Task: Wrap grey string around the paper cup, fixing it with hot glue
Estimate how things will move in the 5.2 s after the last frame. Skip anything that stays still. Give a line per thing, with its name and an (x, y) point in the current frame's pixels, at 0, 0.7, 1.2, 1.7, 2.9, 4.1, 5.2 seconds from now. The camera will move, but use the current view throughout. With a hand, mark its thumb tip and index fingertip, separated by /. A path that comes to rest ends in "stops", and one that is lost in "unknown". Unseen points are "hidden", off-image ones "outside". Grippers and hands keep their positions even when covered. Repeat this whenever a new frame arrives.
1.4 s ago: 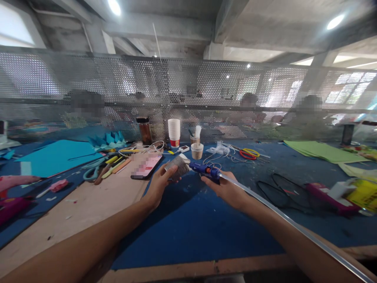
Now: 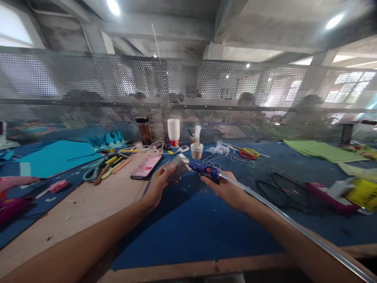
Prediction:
left hand: (176, 165)/(179, 166) (174, 164)/(179, 165) (173, 162)/(178, 166) (171, 162)/(178, 165) (168, 161)/(178, 166) (178, 166)/(181, 166) (175, 164)/(178, 166)

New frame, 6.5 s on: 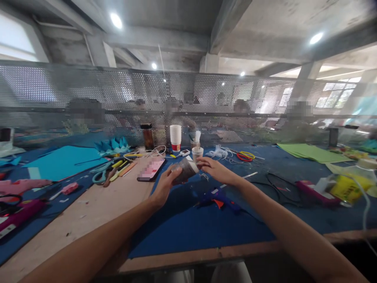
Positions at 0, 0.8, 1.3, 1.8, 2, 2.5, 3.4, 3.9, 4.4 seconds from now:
right hand: (202, 167)/(194, 160) (201, 168)/(199, 167) (198, 175)/(198, 179) (198, 176)/(199, 180) (198, 176)/(199, 180) (198, 177)/(199, 181) stops

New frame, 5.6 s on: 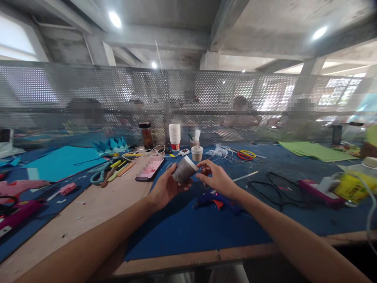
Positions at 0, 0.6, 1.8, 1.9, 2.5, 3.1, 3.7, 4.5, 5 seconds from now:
paper cup wrapped in grey string: (185, 170) (186, 172) (177, 167) (178, 168) (183, 170) (186, 174) (184, 172) (180, 170) (181, 169)
blue hot glue gun: (216, 199) (216, 199) (216, 199) (216, 199) (216, 199) (216, 199) (212, 197) (204, 152) (208, 156)
loose grey string: (206, 173) (207, 172) (209, 167) (209, 166) (205, 177) (202, 170) (199, 172) stops
left hand: (178, 165)/(190, 172) (185, 170)/(187, 168) (173, 163)/(177, 163) (175, 164)/(179, 164) (180, 167)/(184, 167) (184, 170)/(189, 171) (179, 167)/(186, 169) (178, 166)/(182, 168) (179, 167)/(182, 166)
right hand: (196, 175)/(197, 169) (199, 173)/(198, 167) (215, 149)/(211, 160) (214, 153)/(211, 159) (200, 174)/(197, 164) (200, 161)/(197, 155) (217, 197)/(225, 197) (209, 156)/(210, 163) (207, 164)/(210, 169)

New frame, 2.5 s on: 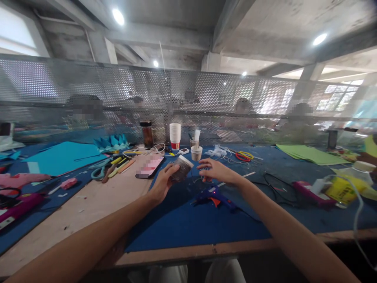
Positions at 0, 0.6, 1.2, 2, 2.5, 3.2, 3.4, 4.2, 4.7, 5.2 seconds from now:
blue hot glue gun: (212, 196) (212, 196) (210, 194) (204, 152) (207, 155) (206, 164) (206, 165) (204, 167) stops
right hand: (199, 173)/(197, 163) (199, 160)/(196, 155) (215, 195)/(223, 196) (208, 155)/(209, 162) (206, 163)/(209, 168) (202, 172)/(206, 176) stops

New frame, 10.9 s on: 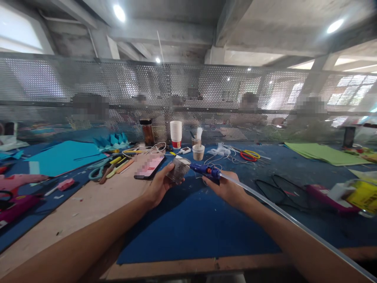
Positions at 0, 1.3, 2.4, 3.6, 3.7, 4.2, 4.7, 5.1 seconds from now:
blue hot glue gun: (207, 171) (207, 171) (207, 171) (207, 171) (207, 171) (211, 166) (215, 185) (212, 200)
right hand: (204, 177)/(208, 176) (203, 177)/(208, 177) (204, 177)/(207, 175) (204, 177)/(207, 175) (204, 177)/(207, 175) (206, 172)/(209, 173) (212, 188)/(222, 201) (213, 195)/(225, 201)

